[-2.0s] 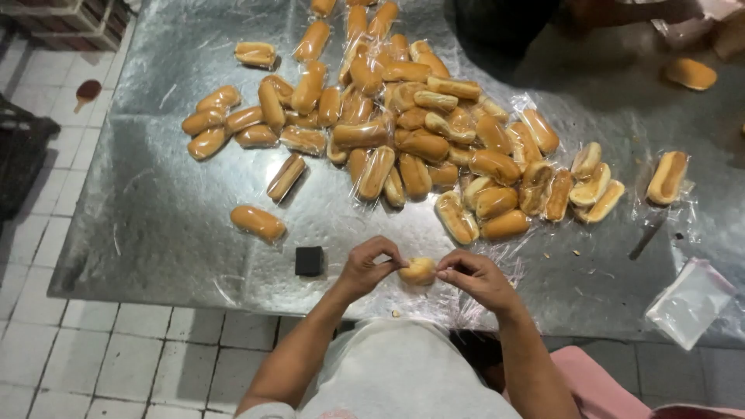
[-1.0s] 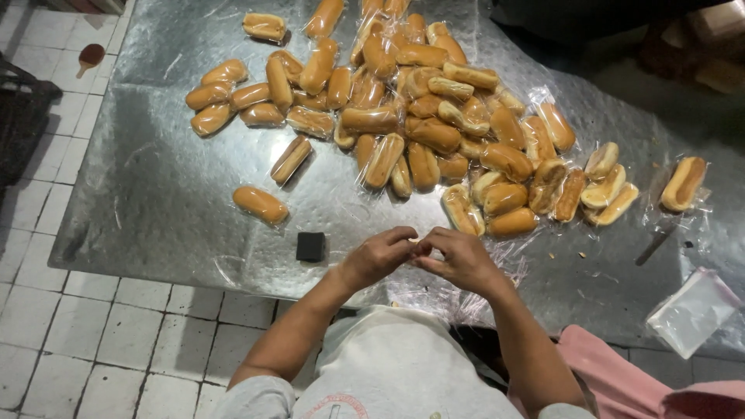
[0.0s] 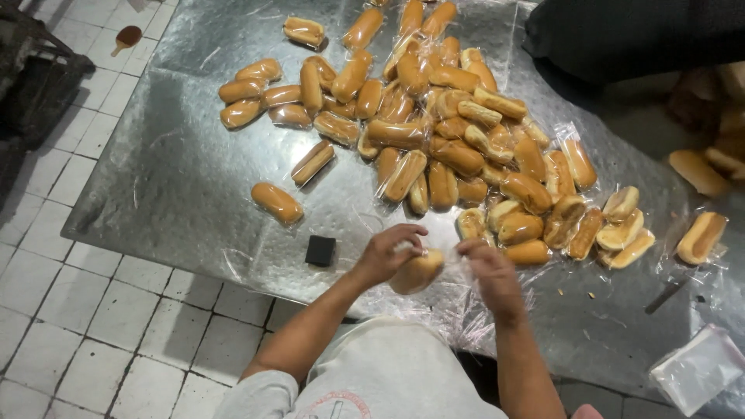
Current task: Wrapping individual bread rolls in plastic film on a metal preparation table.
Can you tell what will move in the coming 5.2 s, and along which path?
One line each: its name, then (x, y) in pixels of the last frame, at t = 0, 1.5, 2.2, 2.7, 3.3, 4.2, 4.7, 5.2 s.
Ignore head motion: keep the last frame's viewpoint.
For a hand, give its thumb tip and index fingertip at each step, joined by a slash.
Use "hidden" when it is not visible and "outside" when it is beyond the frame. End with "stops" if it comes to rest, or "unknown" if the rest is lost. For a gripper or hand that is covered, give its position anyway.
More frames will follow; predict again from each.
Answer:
bread roll in clear plastic: (417, 271) (318, 113) stops
bread roll in clear plastic: (471, 227) (465, 227) (422, 263) (402, 216) (452, 265) (434, 287) (439, 277) (420, 292)
left hand: (424, 251)/(420, 250) (394, 240)/(389, 224) (429, 272)/(432, 248) (383, 203)/(385, 196) (423, 277)/(416, 256) (423, 271)/(426, 267) (433, 272)/(428, 274) (427, 273)/(426, 268)
right hand: (468, 263)/(463, 268) (469, 239)/(475, 246) (447, 243)/(447, 240) (434, 263)/(438, 247) (449, 278)/(443, 271) (454, 283)/(449, 284) (460, 278)/(458, 282) (438, 286)/(442, 287)

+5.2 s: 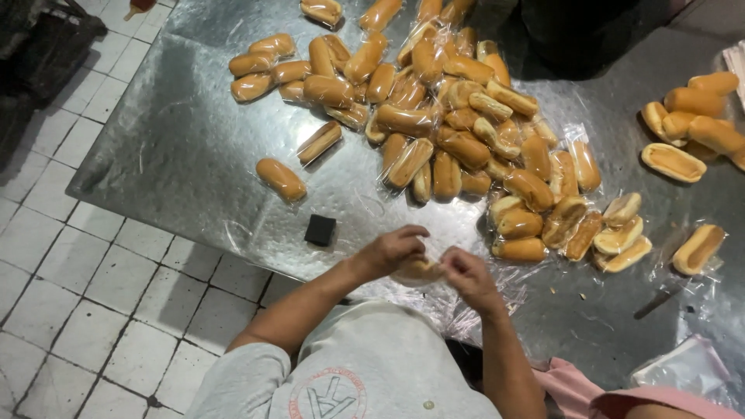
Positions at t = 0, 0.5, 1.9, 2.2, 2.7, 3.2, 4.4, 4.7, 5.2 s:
bread roll in clear plastic: (418, 270) (425, 267) (393, 170) (373, 86) stops
bread roll in clear plastic: (518, 249) (518, 249) (518, 249) (523, 245) (461, 238) (478, 238) (480, 245) (458, 269) (456, 264)
left hand: (426, 256)/(425, 251) (424, 260)/(431, 252) (362, 180)/(355, 175) (384, 214)/(381, 213) (435, 241)/(441, 213) (420, 242)/(424, 236) (435, 245)/(433, 242) (433, 250)/(437, 240) (429, 247)/(428, 239)
right hand: (436, 269)/(440, 271) (415, 276)/(422, 273) (505, 244)/(495, 254) (512, 235)/(502, 248) (448, 251)/(463, 229) (442, 250)/(444, 249) (452, 252)/(458, 248) (426, 267)/(435, 261) (429, 253)/(434, 247)

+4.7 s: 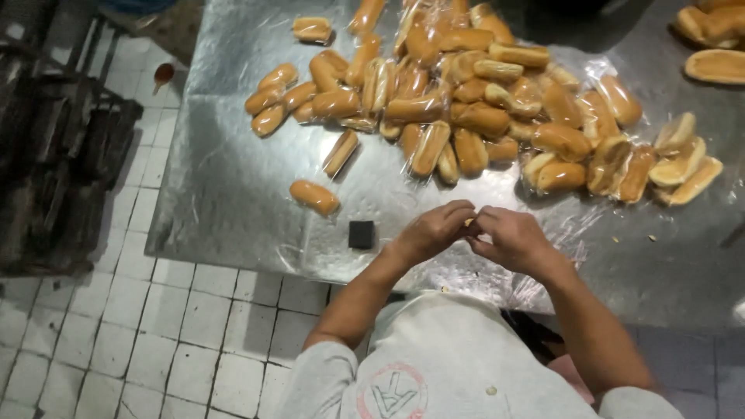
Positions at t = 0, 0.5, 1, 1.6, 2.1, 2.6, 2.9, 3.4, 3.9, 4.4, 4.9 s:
bread roll in clear plastic: (468, 225) (467, 216) (447, 229) (461, 229) (466, 243) (469, 250) (459, 254) (450, 228) (442, 233) (468, 226) (448, 227)
left hand: (474, 220)/(475, 210) (469, 218)/(466, 212) (466, 216)/(460, 212) (467, 228)/(471, 220) (469, 242)/(479, 229) (476, 253)/(486, 227) (472, 240)/(464, 237) (463, 226)/(456, 222) (458, 221)/(455, 215) (467, 227)/(471, 219) (457, 220)/(456, 220)
right hand: (472, 239)/(478, 231) (470, 224)/(473, 217) (482, 222)/(483, 209) (464, 240)/(474, 233) (467, 252)/(474, 248) (470, 257)/(476, 253) (485, 236)/(486, 241) (466, 221)/(463, 215) (472, 222)/(469, 217) (470, 238)/(473, 228) (473, 224)/(478, 226)

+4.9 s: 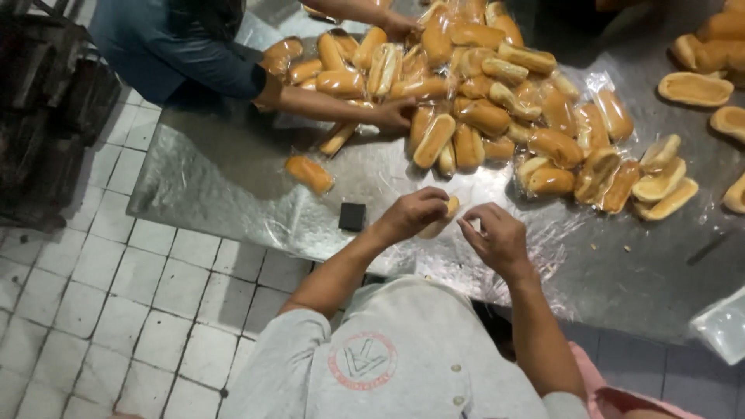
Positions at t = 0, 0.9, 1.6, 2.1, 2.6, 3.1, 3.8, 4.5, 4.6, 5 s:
bread roll in clear plastic: (440, 216) (438, 219) (448, 202) (435, 216) (449, 228) (405, 129) (355, 5) stops
bread roll in clear plastic: (551, 182) (551, 182) (551, 182) (551, 182) (551, 182) (551, 182) (460, 182) (451, 218) (454, 208) (444, 206)
left hand: (448, 213)/(446, 213) (440, 220)/(437, 216) (443, 209)/(441, 203) (447, 177)/(444, 178) (435, 241)/(432, 232) (362, 168)/(365, 161) (452, 171)/(453, 167) (447, 208)/(450, 199) (446, 208)/(447, 199) (447, 217)/(443, 217)
right hand: (463, 217)/(468, 219) (438, 227)/(448, 226) (464, 220)/(469, 224) (464, 213)/(469, 195) (458, 248)/(457, 257) (528, 197)/(521, 204) (467, 209)/(476, 206) (461, 215)/(462, 211) (467, 210)/(466, 206) (462, 217)/(462, 218)

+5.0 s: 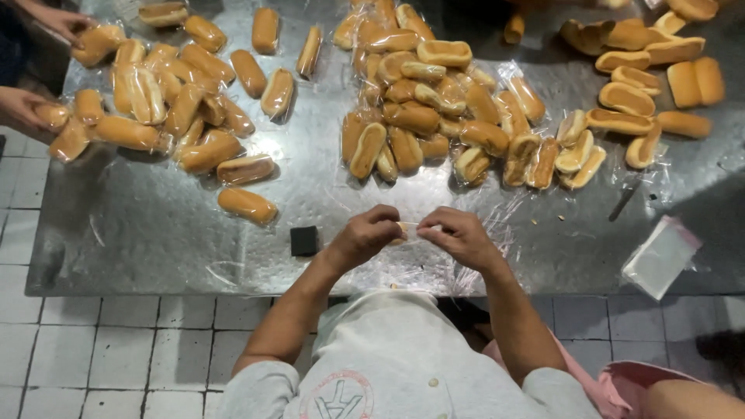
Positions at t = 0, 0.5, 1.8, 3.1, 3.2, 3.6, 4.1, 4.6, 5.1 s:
bread roll in clear plastic: (402, 233) (400, 237) (410, 230) (254, 77) (256, 49) stops
bread roll in clear plastic: (471, 164) (471, 164) (471, 164) (471, 164) (472, 160) (396, 194) (401, 230) (409, 207) (418, 227)
left hand: (404, 234)/(400, 235) (396, 231)/(396, 227) (399, 199)/(396, 198) (354, 210)/(352, 206) (366, 215)/(363, 212) (416, 204)/(403, 195) (396, 240)/(400, 210) (406, 224)/(404, 223) (411, 244)/(417, 233)
right hand: (419, 233)/(419, 234) (412, 249)/(418, 247) (509, 207)/(508, 205) (466, 168)/(463, 176) (466, 170)/(464, 177) (401, 231)/(409, 224) (408, 227)/(407, 221) (430, 226)/(428, 229) (408, 257)/(407, 249)

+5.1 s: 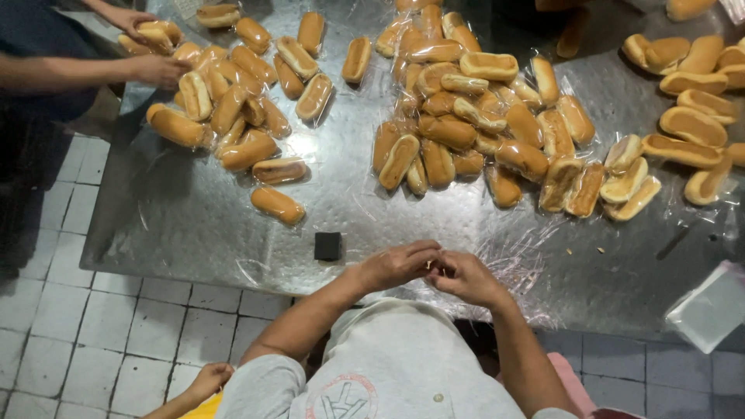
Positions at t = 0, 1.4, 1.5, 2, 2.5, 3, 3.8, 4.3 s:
bread roll in clear plastic: (435, 268) (406, 225) (390, 172) (326, 59) stops
bread roll in clear plastic: (503, 185) (503, 185) (503, 185) (489, 185) (433, 234) (416, 203) (453, 307) (452, 281)
left hand: (432, 267)/(439, 256) (398, 225)/(395, 219) (359, 191)/(356, 186) (385, 225)/(384, 226) (441, 226)/(439, 211) (404, 188)/(404, 177) (442, 279)/(440, 271) (434, 253)/(437, 248)
right hand: (428, 279)/(428, 270) (473, 220)/(471, 227) (491, 208)/(502, 210) (472, 195)/(481, 203) (454, 233)/(457, 220) (455, 243)/(455, 234) (454, 277)/(452, 268) (468, 259)/(464, 261)

